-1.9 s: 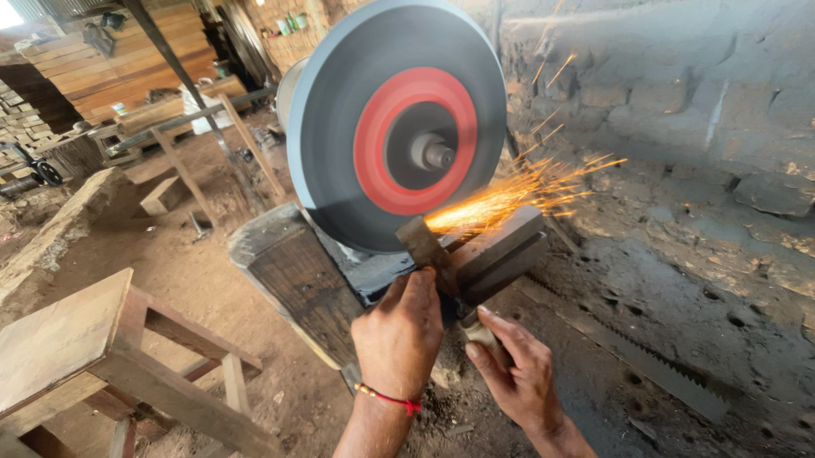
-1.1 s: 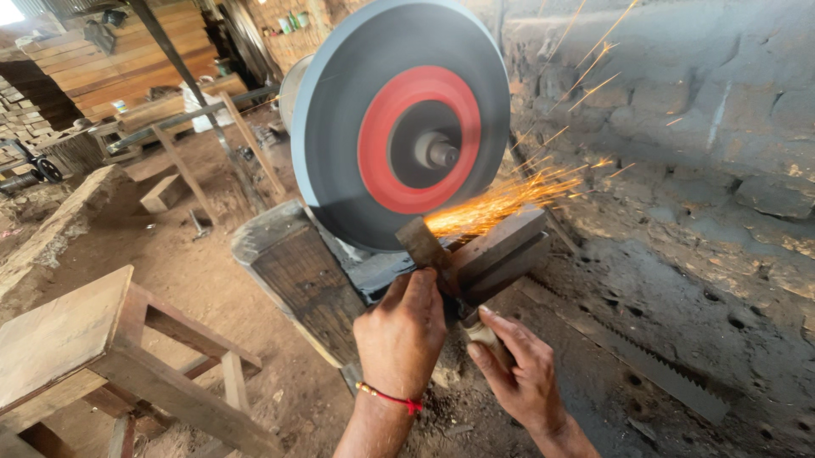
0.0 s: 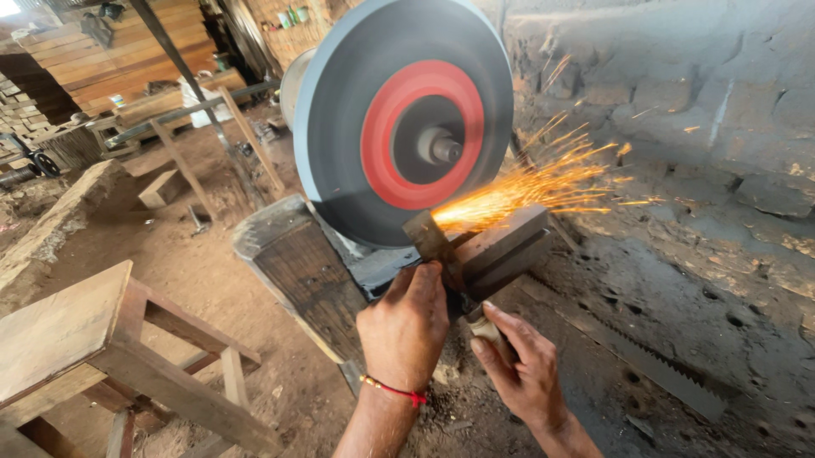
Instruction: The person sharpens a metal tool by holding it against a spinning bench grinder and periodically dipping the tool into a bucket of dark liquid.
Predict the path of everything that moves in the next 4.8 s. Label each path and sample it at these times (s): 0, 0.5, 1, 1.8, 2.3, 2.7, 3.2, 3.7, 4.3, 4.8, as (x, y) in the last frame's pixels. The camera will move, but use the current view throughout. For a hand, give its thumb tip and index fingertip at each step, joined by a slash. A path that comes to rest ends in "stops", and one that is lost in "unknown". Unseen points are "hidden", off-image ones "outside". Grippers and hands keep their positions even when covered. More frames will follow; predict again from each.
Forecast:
wide chisel with pale wooden handle: (458, 285) (456, 286) (454, 287) (455, 287) (456, 286) (458, 283) (454, 286) (457, 285) (468, 363) outside
left hand: (436, 278)/(433, 269) (436, 278)/(432, 271) (433, 280)/(431, 270) (435, 279)/(431, 269) (436, 278)/(432, 270) (435, 275)/(433, 269) (434, 276)/(432, 267) (437, 279)/(435, 268) (329, 432)/(330, 407) (319, 452)/(312, 451)
right hand: (477, 343)/(487, 307) (475, 343)/(484, 308) (475, 345)/(484, 310) (476, 345)/(486, 308) (477, 342)/(486, 307) (477, 340)/(488, 305) (476, 342)/(485, 307) (478, 342)/(487, 306) (486, 416)/(485, 375) outside

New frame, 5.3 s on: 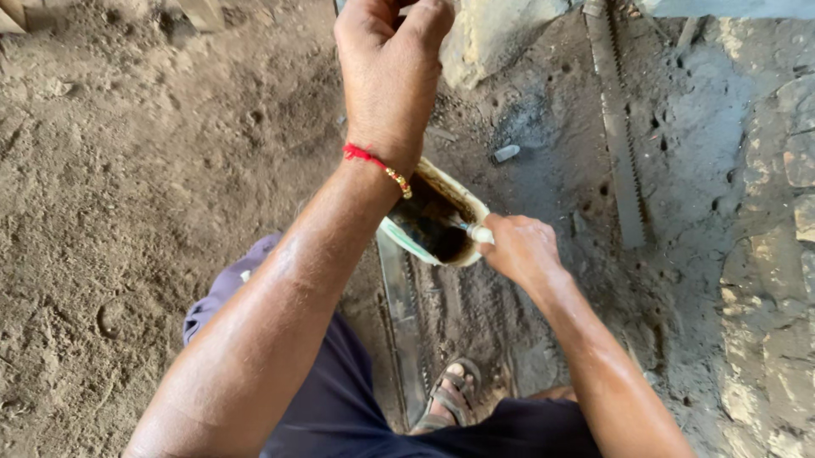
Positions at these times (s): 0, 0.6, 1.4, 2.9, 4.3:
wide chisel with pale wooden handle: (463, 226) (464, 227) (466, 235) (591, 151) (623, 129)
left hand: (436, 1)/(442, 9) outside/(454, 19) (458, 14)/(463, 14) outside (622, 107)/(614, 104)
right hand: (481, 246)/(488, 231) (480, 239)/(482, 223) (499, 218)/(503, 200) (632, 211)/(602, 164) (600, 184)/(595, 131)

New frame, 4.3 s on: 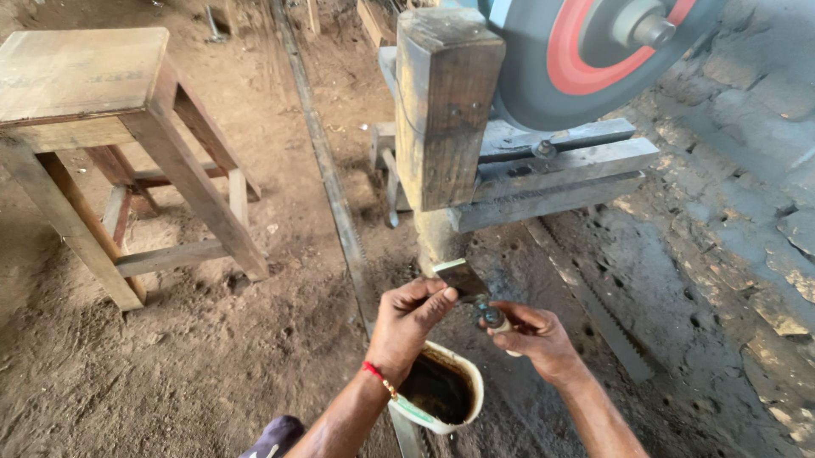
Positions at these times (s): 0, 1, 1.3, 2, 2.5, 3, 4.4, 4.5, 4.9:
wide chisel with pale wooden handle: (480, 303) (554, 205) (569, 174) (572, 167) (577, 165) (583, 160) stops
left hand: (451, 294)/(455, 293) (559, 204)/(552, 194) (566, 149)/(547, 131) (567, 149)/(569, 135) (575, 147)/(584, 130) stops
right hand: (501, 338)/(493, 307) (526, 252)/(548, 226) (548, 240)/(581, 206) (546, 235)/(574, 203) (552, 234)/(571, 204) (556, 229)/(582, 199) stops

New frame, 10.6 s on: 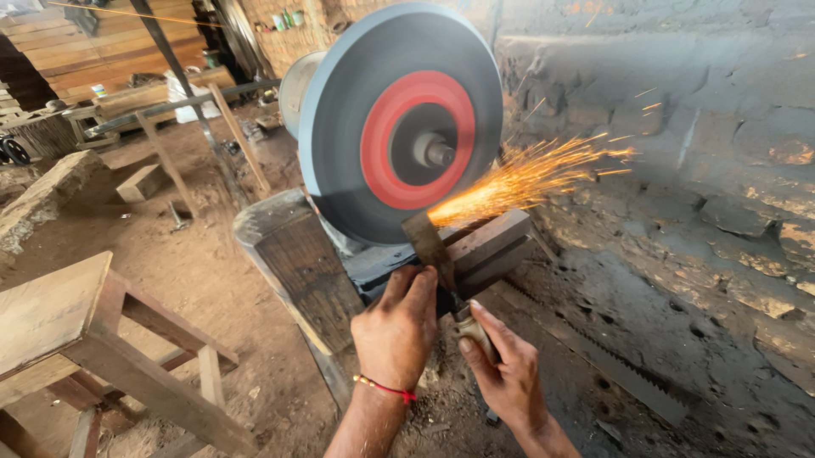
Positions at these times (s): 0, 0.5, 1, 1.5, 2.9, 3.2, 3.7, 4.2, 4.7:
wide chisel with pale wooden handle: (450, 285) (442, 295) outside outside outside outside (466, 441) (465, 447) (464, 449)
left hand: (429, 284)/(429, 271) (415, 301)/(416, 287) (260, 449)/(239, 448) (324, 421)/(329, 444) (320, 420)/(312, 419) (316, 424)/(299, 415) outside/(408, 453) outside/(432, 457) outside/(434, 456)
right hand: (464, 340)/(476, 303) (461, 344)/(471, 307) outside outside outside outside (523, 453)/(502, 438) outside/(488, 439) outside/(479, 442)

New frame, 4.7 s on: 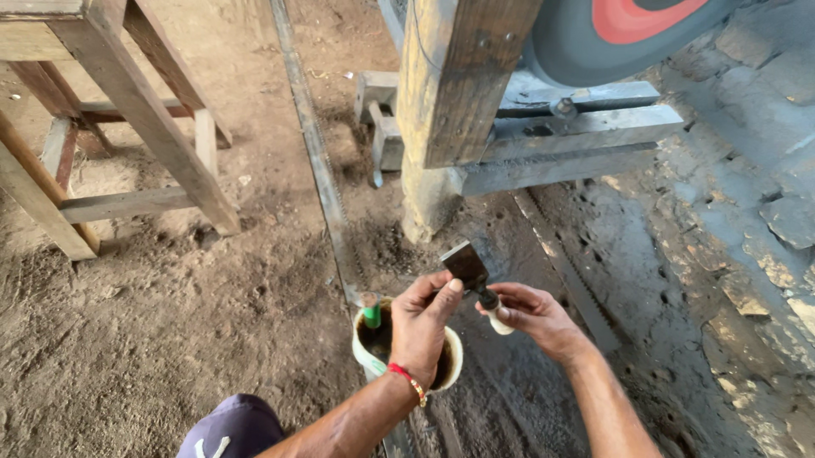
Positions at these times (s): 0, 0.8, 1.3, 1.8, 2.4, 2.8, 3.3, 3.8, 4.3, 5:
wide chisel with pale wooden handle: (480, 288) (465, 290) (458, 295) (456, 293) (453, 286) (453, 285) (457, 282) stops
left hand: (455, 287)/(456, 280) (446, 285)/(448, 279) (446, 285)/(445, 281) (443, 282)/(442, 277) (421, 265)/(420, 258) (421, 261)/(412, 238) (417, 264)/(422, 246) (419, 272)/(426, 256) (420, 262)/(419, 271) (419, 263)/(415, 276)
right hand: (500, 314)/(486, 291) (484, 320)/(468, 302) (476, 321)/(453, 309) (473, 319)/(453, 308) (473, 327)/(463, 304) (472, 331)/(472, 306) (474, 322)/(485, 297) (476, 312)/(495, 284) stops

